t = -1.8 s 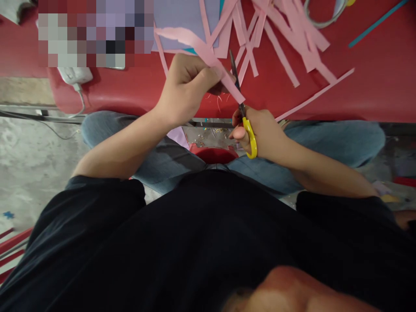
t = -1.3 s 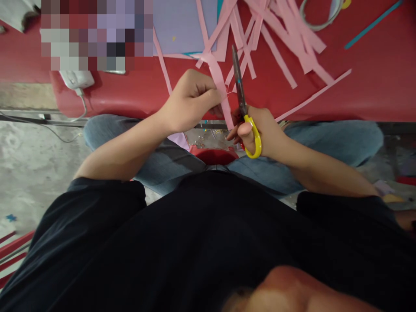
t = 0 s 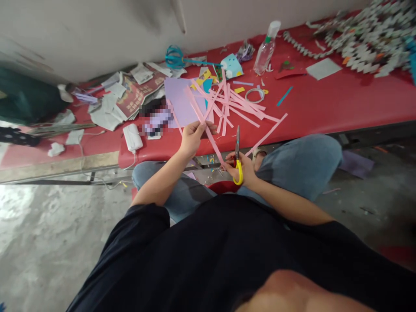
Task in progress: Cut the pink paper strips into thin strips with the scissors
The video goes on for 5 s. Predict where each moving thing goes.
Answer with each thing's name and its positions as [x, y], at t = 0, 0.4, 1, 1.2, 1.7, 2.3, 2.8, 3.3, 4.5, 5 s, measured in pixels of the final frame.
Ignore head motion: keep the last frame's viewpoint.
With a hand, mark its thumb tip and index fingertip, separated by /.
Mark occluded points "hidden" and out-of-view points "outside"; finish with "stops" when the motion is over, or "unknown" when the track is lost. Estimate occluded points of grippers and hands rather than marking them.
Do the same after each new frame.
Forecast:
yellow and red handled scissors: [238, 158] [232, 161] [233, 161] [241, 153] [247, 147] [230, 171] [228, 177] [225, 179] stops
pink paper strip: [207, 128] [197, 131] [195, 132] [198, 129] [209, 133] [200, 143] [203, 146] stops
left hand: [206, 120]/[211, 124] [191, 110]/[195, 114] [184, 109]/[183, 117] [170, 103]/[177, 111] [204, 156]/[206, 154] [212, 166]/[210, 166] [213, 167]/[215, 172] [216, 169]/[218, 177] [216, 167]/[217, 172] [216, 167]/[216, 173]
right hand: [220, 165]/[228, 160] [215, 169]/[223, 163] [216, 171]/[223, 164] [225, 159]/[231, 155] [233, 149]/[236, 149] [227, 176]/[224, 173] [221, 179]/[218, 179] [219, 183]/[218, 183] [220, 184]/[219, 186] [220, 184]/[220, 187]

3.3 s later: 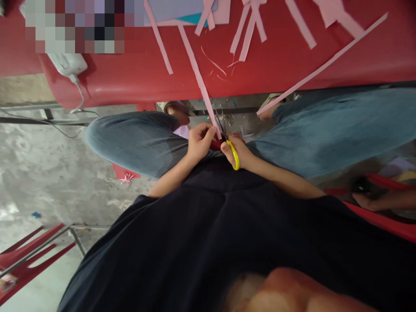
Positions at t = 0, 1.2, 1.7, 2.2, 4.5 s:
pink paper strip: [200, 80] [195, 77] [197, 80] [196, 83] [203, 89]
left hand: [217, 125]/[218, 135] [216, 120]/[216, 128] [216, 120]/[215, 129] [216, 119]/[215, 129] [212, 115]/[212, 125]

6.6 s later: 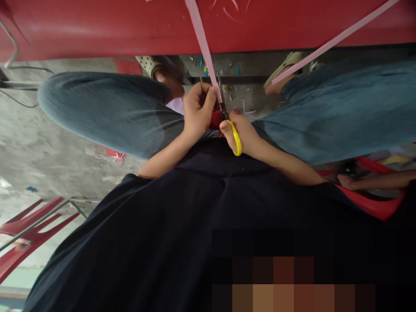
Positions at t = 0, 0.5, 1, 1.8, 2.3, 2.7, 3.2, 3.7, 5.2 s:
yellow and red handled scissors: [226, 116] [226, 115] [230, 113] outside hidden hidden hidden hidden hidden
pink paper strip: [202, 36] [200, 37] [205, 11] hidden hidden hidden hidden hidden hidden
left hand: [215, 85]/[214, 98] [214, 86]/[212, 97] [220, 78]/[216, 93] unknown
right hand: [220, 124]/[214, 126] [220, 123]/[218, 127] [220, 123]/[222, 128] outside/[284, 9] unknown

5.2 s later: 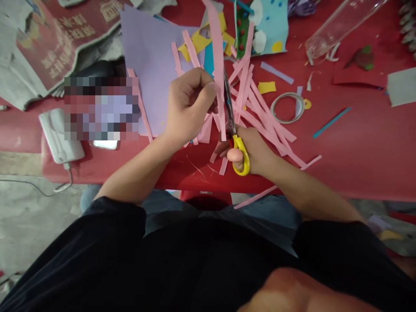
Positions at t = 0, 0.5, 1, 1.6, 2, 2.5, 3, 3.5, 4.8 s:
yellow and red handled scissors: [233, 133] [236, 129] [229, 141] [223, 151] [248, 136] [409, 68] [388, 81] hidden [307, 90]
pink paper strip: [218, 56] [221, 83] [217, 89] [205, 88] [202, 86] hidden hidden hidden hidden
long narrow pink paper strip: [274, 188] [274, 188] [274, 188] [274, 188] [274, 188] [274, 188] [274, 188] [273, 151] [301, 76]
left hand: [219, 78]/[210, 102] [213, 80]/[213, 107] [206, 78]/[208, 90] [205, 83]/[196, 61] [197, 89]/[205, 84] unknown
right hand: [220, 154]/[218, 141] [235, 157]/[218, 136] unknown

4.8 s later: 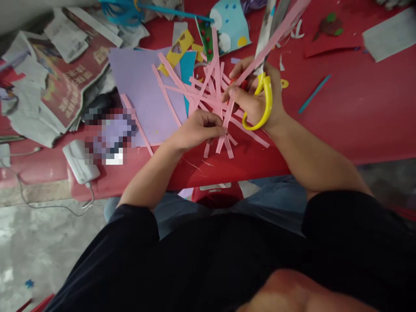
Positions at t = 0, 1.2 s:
yellow and red handled scissors: [259, 74] [239, 88]
long narrow pink paper strip: [255, 63] [118, 50]
left hand: [232, 132]/[222, 136] [211, 96]/[206, 101]
right hand: [227, 86]/[238, 76] [211, 117]/[218, 103]

